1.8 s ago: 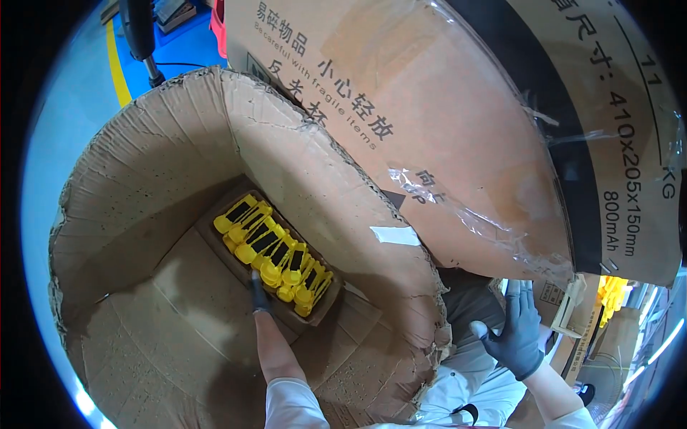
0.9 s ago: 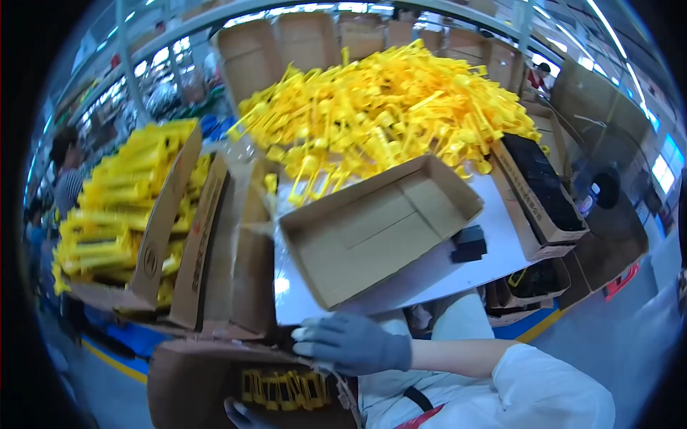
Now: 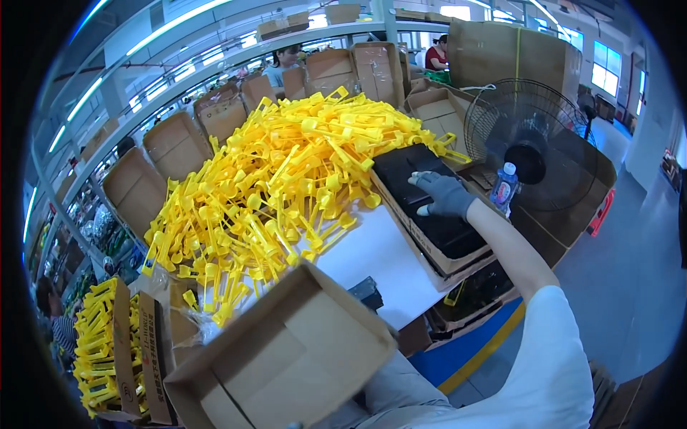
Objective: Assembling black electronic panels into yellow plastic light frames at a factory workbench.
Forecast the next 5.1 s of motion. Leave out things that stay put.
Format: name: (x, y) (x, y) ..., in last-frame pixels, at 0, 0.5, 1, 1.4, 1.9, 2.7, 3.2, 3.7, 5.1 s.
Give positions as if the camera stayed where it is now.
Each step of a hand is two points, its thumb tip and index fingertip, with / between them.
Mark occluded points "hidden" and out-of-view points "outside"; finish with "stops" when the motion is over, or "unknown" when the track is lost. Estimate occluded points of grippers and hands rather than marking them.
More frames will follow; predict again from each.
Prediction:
shallow cardboard tray: (281, 359) (337, 409) (354, 393) (355, 387) (362, 389) stops
stack of black panels: hidden hidden hidden (415, 193) (403, 194) (387, 288) (387, 284) (385, 291) (351, 269)
bunch of yellow plastic frames: hidden hidden hidden hidden hidden (310, 196) (271, 285) (255, 290) (250, 294)
left hand: outside outside outside outside/(363, 424) (300, 314)/(292, 292) (314, 229)/(310, 213) (250, 306)/(257, 290) (302, 306)/(305, 283) (370, 332)/(380, 308)
right hand: (422, 210)/(413, 180) (415, 211)/(404, 180) (420, 208)/(408, 180) (420, 208)/(408, 183) (408, 221)/(399, 185) (391, 307)/(389, 276) (387, 303)/(384, 272) (389, 306)/(384, 275) (365, 288)/(347, 262)

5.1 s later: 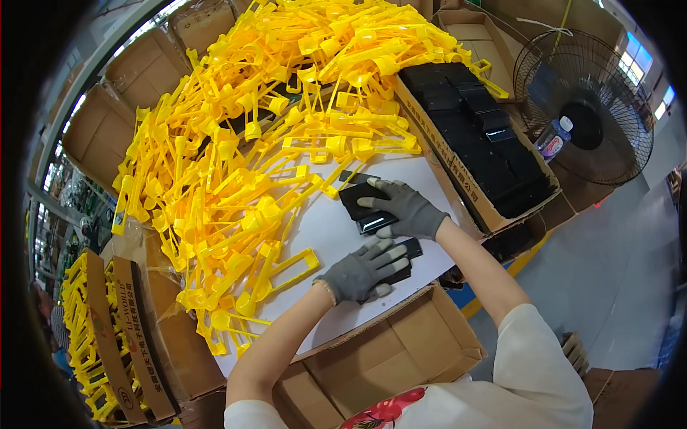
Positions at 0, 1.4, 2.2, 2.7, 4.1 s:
left hand: (388, 287)/(402, 260) (372, 243)/(370, 222) (367, 236)/(368, 223) (356, 218)/(359, 208) (262, 326)/(254, 293)
right hand: (383, 231)/(363, 198) (406, 235)/(400, 209) (400, 225)/(400, 205) (406, 225)/(407, 204) (391, 289)/(392, 285)

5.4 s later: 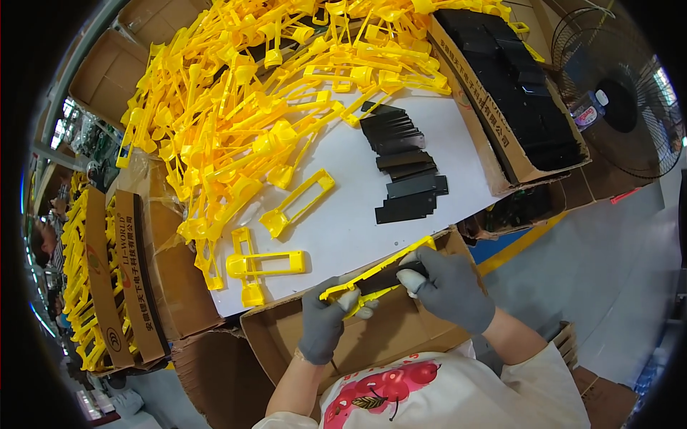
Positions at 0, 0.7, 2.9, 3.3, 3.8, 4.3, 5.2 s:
yellow plastic light frame: (374, 275) (401, 310) hidden (441, 279) stops
yellow plastic light frame: (297, 204) (297, 204) (379, 276) (402, 315) (421, 298) (424, 305) (424, 305)
yellow plastic light frame: (266, 264) (266, 264) (266, 264) (266, 264) (266, 264) (272, 269) (382, 279)
black rectangular panel: (386, 279) (405, 311) hidden (444, 285) stops
black rectangular panel: hidden hidden (391, 277) (406, 318) (423, 304) (427, 308) (427, 308)
black rectangular panel: hidden hidden hidden hidden hidden (398, 206) (392, 281)
left hand: (356, 292)/(362, 278) (379, 308)/(382, 300) (369, 290)/(371, 275) (388, 318)/(390, 307) (404, 287)/(385, 285) (246, 284)/(251, 254) (357, 294)/(364, 279)
right hand: (399, 277)/(407, 265) (432, 309)/(442, 295) (404, 273)/(421, 250) (427, 320)/(434, 307) (402, 218)/(391, 201) (392, 205)/(395, 190) (410, 272)/(410, 266)

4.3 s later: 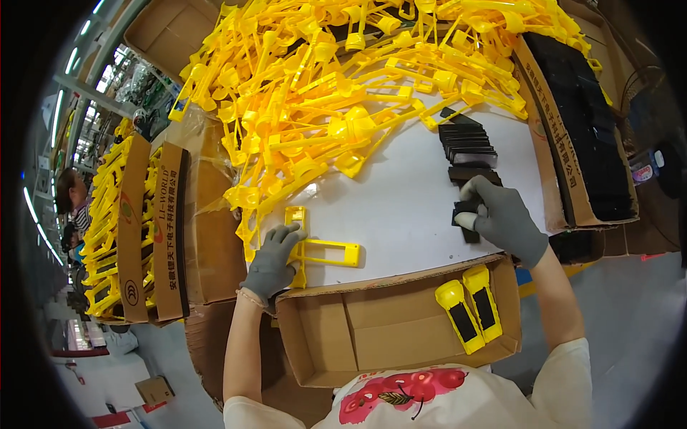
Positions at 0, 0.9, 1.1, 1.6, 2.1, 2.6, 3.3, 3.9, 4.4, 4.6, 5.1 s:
yellow plastic light frame: (320, 253) (439, 292) (441, 290) (452, 294) (453, 285) (453, 304) (457, 320) (431, 341) (432, 324) stops
yellow plastic light frame: (295, 245) (295, 245) (295, 245) (295, 245) (295, 245) (295, 245) (295, 245) (295, 245) (295, 245) (295, 245) (305, 231)
black rectangular panel: (468, 223) (467, 304) (467, 304) (463, 321) (478, 311) (470, 315) (482, 326) (442, 344) (437, 329) stops
black rectangular panel: hidden hidden hidden hidden hidden hidden hidden hidden (469, 220) (470, 219) (476, 244)
left hand: (290, 262)/(304, 234) (409, 300)/(417, 286) (406, 297)/(414, 285) (423, 313)/(428, 285) (412, 306)/(417, 283) (412, 312)/(420, 294) (412, 318)/(416, 306) (397, 337)/(398, 330) (406, 313)/(387, 304) (347, 281)/(334, 283) (306, 266)/(301, 254)
right hand: (461, 220)/(466, 205) (465, 291)/(466, 284) (468, 292)/(466, 289) (469, 302)/(460, 300) (480, 302)/(480, 296) (466, 300)/(470, 297) (459, 311)/(469, 279) (434, 340)/(449, 329) (478, 232)/(475, 214) (475, 225)/(471, 206) (489, 232)/(492, 227)

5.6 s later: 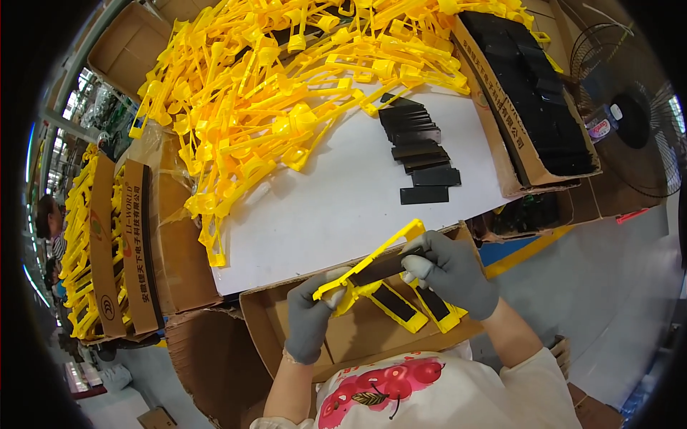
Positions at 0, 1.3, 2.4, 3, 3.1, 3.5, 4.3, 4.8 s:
yellow plastic light frame: (367, 265) (375, 309) (387, 302) stops
yellow plastic light frame: hidden hidden hidden hidden (251, 201) (342, 245) (377, 286) (361, 311)
yellow plastic light frame: hidden hidden (298, 153) (313, 197) stops
black rectangular panel: (380, 270) (383, 311) (392, 306) stops
black rectangular panel: hidden hidden (421, 195) (444, 206) (448, 218) (403, 267) (384, 291) (364, 315)
left hand: (341, 289)/(343, 267) (345, 302)/(326, 295) (316, 213)/(303, 176) (290, 233)/(281, 205) (266, 226)/(260, 200) (302, 272)/(303, 250) (351, 305)/(351, 292) (325, 324)/(326, 313)
right hand: (408, 263)/(406, 256) (434, 274)/(445, 268) (440, 206)/(447, 199) (453, 220)/(456, 216) (457, 228)/(459, 224) (424, 266)/(420, 255) (403, 286)/(420, 265) (396, 308)/(402, 287)

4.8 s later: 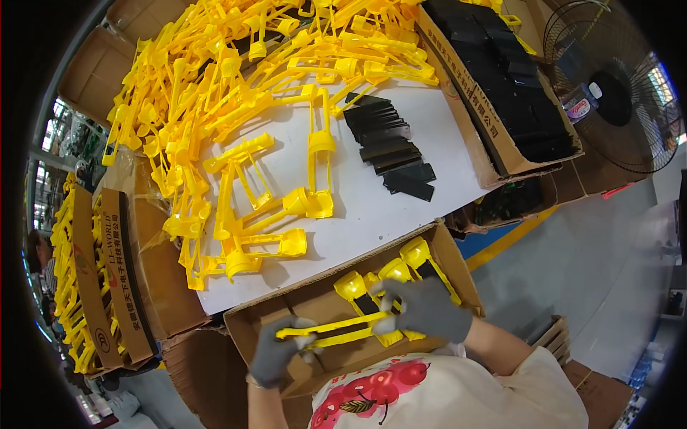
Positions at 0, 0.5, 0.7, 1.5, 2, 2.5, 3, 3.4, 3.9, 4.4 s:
yellow plastic light frame: (320, 183) (320, 183) (320, 183) (326, 245) (349, 277) (341, 309) (294, 349) (324, 328) stops
yellow plastic light frame: (275, 211) (275, 211) (275, 211) (275, 211) (275, 211) (275, 211) (275, 211) (275, 211) (265, 220) (332, 283)
black rectangular panel: hidden (398, 182) (394, 181) (373, 261) (360, 277) (351, 314) (302, 350) (330, 333) stops
black rectangular panel: hidden hidden hidden (407, 179) (407, 179) (407, 179) (407, 179) (407, 178) (404, 180) (379, 286)
left hand: (309, 338)/(310, 327) (311, 281)/(292, 276) (312, 199)/(293, 181) (298, 281)/(296, 256) (320, 297)/(322, 277) (323, 324)/(321, 306) (286, 346)/(284, 339) (310, 317)/(285, 312) (301, 211)/(313, 203) (311, 298)/(305, 288)
right hand: (378, 316)/(382, 294) (397, 192)/(401, 173) (398, 189)/(404, 171) (394, 252)/(391, 242) (377, 270)/(379, 259) (372, 309)/(382, 276) (370, 319)/(374, 293) (419, 181)/(423, 168) (421, 190)/(432, 176) (399, 276)/(399, 265)

